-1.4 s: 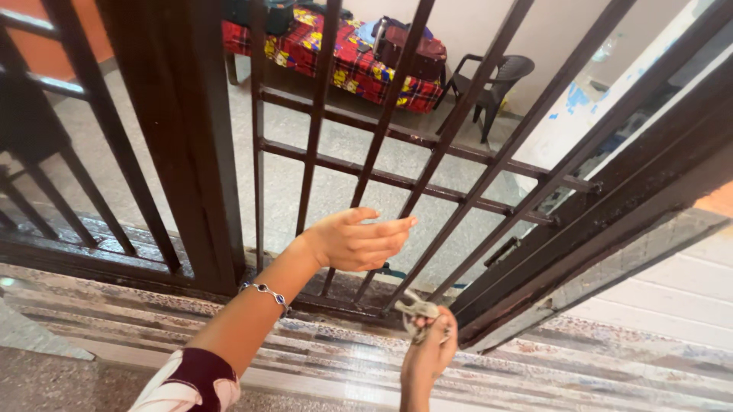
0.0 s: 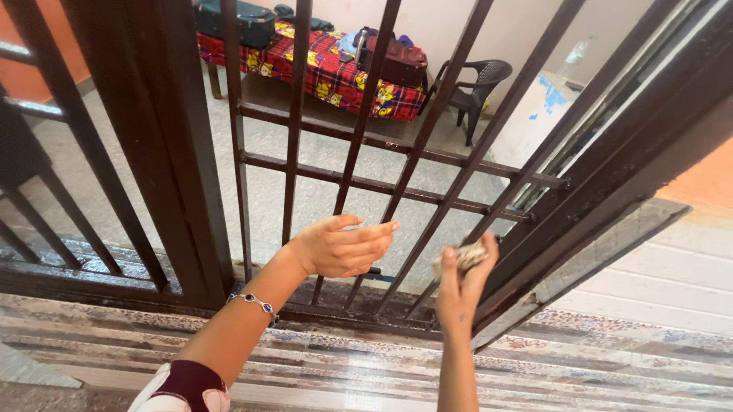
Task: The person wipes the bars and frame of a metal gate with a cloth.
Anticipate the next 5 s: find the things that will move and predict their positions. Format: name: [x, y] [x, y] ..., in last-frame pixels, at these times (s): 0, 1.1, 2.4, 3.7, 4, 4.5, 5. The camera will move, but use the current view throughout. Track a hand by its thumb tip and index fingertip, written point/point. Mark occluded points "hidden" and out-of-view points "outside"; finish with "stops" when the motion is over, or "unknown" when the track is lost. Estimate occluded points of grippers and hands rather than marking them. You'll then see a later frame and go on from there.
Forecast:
crumpled beige cloth: [463, 257] [495, 255] [446, 316] [379, 314] [412, 314] [414, 319] [416, 325]
left hand: [375, 252]/[384, 240] [406, 244]/[418, 229] [406, 227]/[418, 225] [411, 228]/[421, 225] [393, 248]/[408, 239] [329, 238]/[350, 216] [329, 239]/[343, 223]
right hand: [451, 251]/[482, 234] [483, 234]/[488, 231] [440, 324]/[455, 321] [346, 321]/[348, 306] [406, 329]/[399, 310] [258, 319]/[256, 297] [400, 327]/[399, 322]

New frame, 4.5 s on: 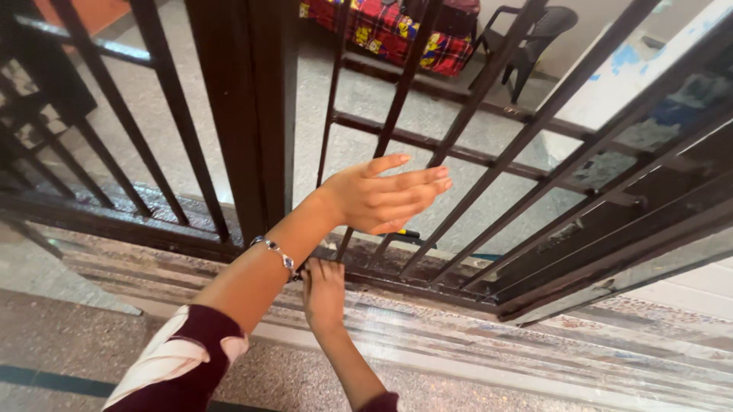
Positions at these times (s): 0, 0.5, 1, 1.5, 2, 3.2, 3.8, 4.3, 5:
crumpled beige cloth: [471, 295] [473, 301] [480, 297] [489, 291] [518, 242] [488, 284] [471, 246] [464, 240] [469, 278]
left hand: [414, 210]/[442, 187] [414, 211]/[432, 194] [413, 201]/[421, 189] [403, 202]/[415, 190] [403, 203]/[402, 195] [401, 204]/[406, 194] [403, 205]/[407, 196] [402, 206]/[414, 190] [400, 207]/[408, 196]
right hand: [314, 280]/[313, 258] [456, 302]/[454, 296] [315, 279]/[313, 259] [488, 307]/[495, 296] [501, 243]/[512, 245] [468, 283]/[484, 285] [458, 237]/[487, 235] [453, 231]/[457, 227] [460, 281]/[476, 260]

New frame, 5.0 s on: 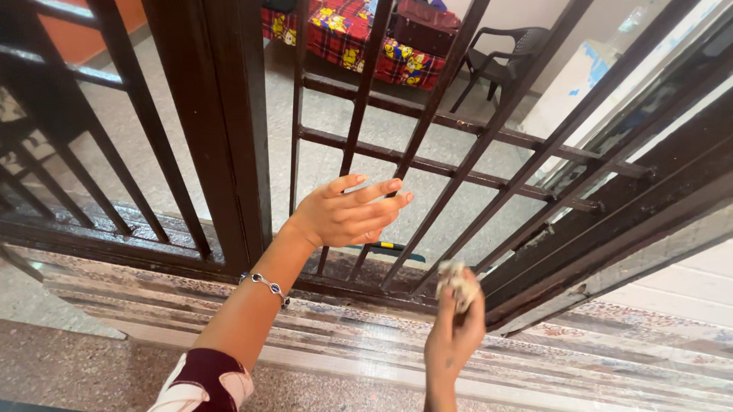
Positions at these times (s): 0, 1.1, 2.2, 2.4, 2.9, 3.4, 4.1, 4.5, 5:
crumpled beige cloth: [457, 285] [432, 213] [397, 228] [405, 184] [382, 240] [378, 283] [331, 255] [350, 287] [328, 279]
left hand: [386, 218]/[393, 208] [385, 218]/[395, 206] [356, 207]/[376, 198] [336, 188]/[367, 171] [336, 194]/[364, 174] [341, 190]/[368, 174] [340, 185]/[352, 178] [313, 174]/[332, 166] [327, 167]/[337, 162]
right hand: [448, 288]/[462, 267] [430, 214]/[419, 205] [392, 240]/[408, 220] [400, 186]/[406, 175] [375, 237]/[376, 231] [371, 284]/[386, 266] [330, 254]/[333, 247] [345, 291]/[362, 273] [326, 205]/[342, 199]

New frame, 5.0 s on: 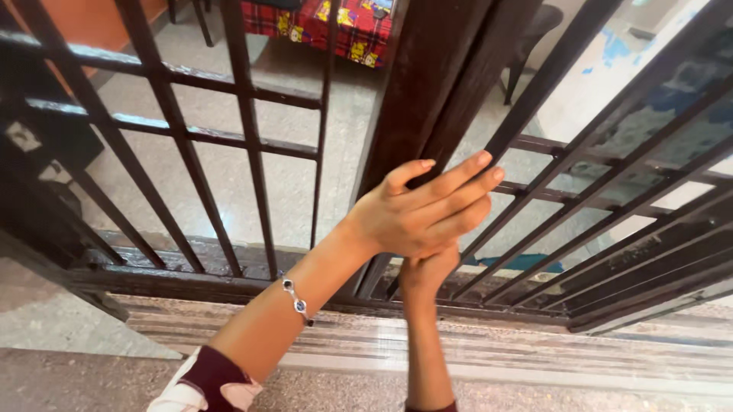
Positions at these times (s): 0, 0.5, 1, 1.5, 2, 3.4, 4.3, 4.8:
crumpled beige cloth: [418, 303] [392, 294] [439, 268] [389, 242] [369, 267] [335, 310] [283, 277] [320, 213]
left hand: [469, 212]/[479, 205] [459, 211]/[478, 197] [389, 206]/[413, 203] [384, 211]/[400, 189] [371, 198]/[398, 187] [368, 197]/[397, 192] [284, 270]/[286, 241] [321, 217]/[314, 187]
right hand: [417, 231]/[432, 222] [392, 304]/[402, 276] [430, 284]/[449, 255] [397, 254]/[386, 244] [375, 277]/[361, 269] [333, 319]/[322, 309] [359, 266]/[347, 251] [331, 199]/[307, 171]

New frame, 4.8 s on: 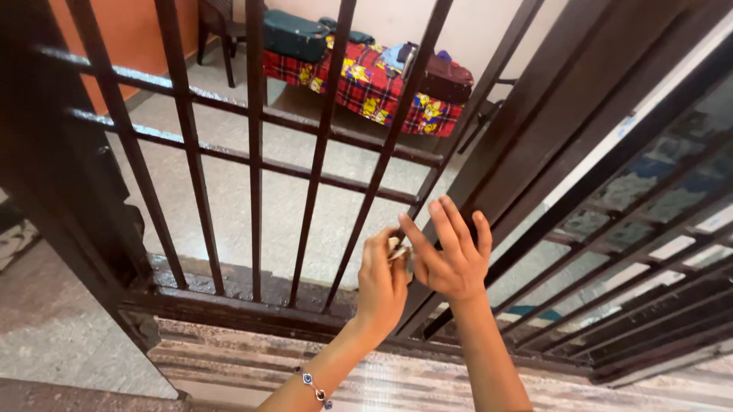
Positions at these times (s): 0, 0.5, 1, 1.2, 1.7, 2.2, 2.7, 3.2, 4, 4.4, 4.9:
crumpled beige cloth: [399, 250] [398, 239] [379, 278] [365, 301] [340, 297] [359, 234] [351, 268] [332, 304] [306, 308] [305, 295] [280, 311]
left hand: [399, 253]/[395, 227] [403, 242]/[395, 214] [381, 277]/[377, 263] [369, 297]/[361, 287] [335, 285]/[339, 260] [362, 234]/[349, 210] [355, 253]/[346, 245] [324, 308]/[323, 291] [298, 314]/[297, 296] [310, 301]/[306, 292] [270, 320]/[273, 299]
right hand: [422, 238]/[404, 213] [419, 235]/[400, 214] [420, 231]/[399, 215] [418, 228]/[398, 214] [421, 227]/[400, 216] [419, 226]/[397, 214] [419, 226]/[398, 215] [419, 226]/[397, 214] [420, 228]/[396, 215] [418, 234]/[396, 221] [338, 264]/[360, 252]

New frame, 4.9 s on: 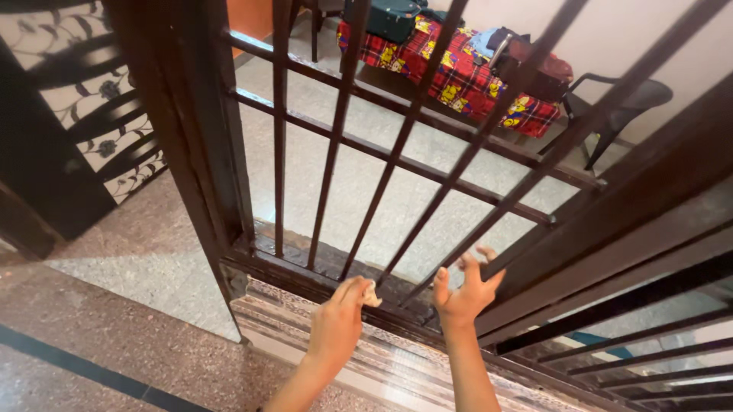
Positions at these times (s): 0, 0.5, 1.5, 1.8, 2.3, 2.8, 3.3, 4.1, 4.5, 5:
crumpled beige cloth: [369, 294] [359, 284] [399, 223] [420, 202] [373, 274] [360, 279] [356, 220] [379, 195] [377, 192] [370, 222]
left hand: [358, 300]/[364, 281] [348, 283]/[365, 269] [419, 228]/[403, 204] [439, 207]/[424, 205] [386, 274]/[373, 275] [354, 283]/[359, 267] [368, 235]/[355, 195] [382, 191]/[377, 177] [377, 190]/[373, 176] [375, 211]/[371, 200]
right hand: [441, 261]/[461, 251] [440, 262]/[458, 262] [435, 264]/[455, 264] [437, 265]/[453, 267] [435, 267]/[452, 270] [435, 269]/[454, 268] [436, 267]/[455, 268] [435, 260]/[472, 254] [389, 224]/[472, 245] [393, 229]/[421, 225]

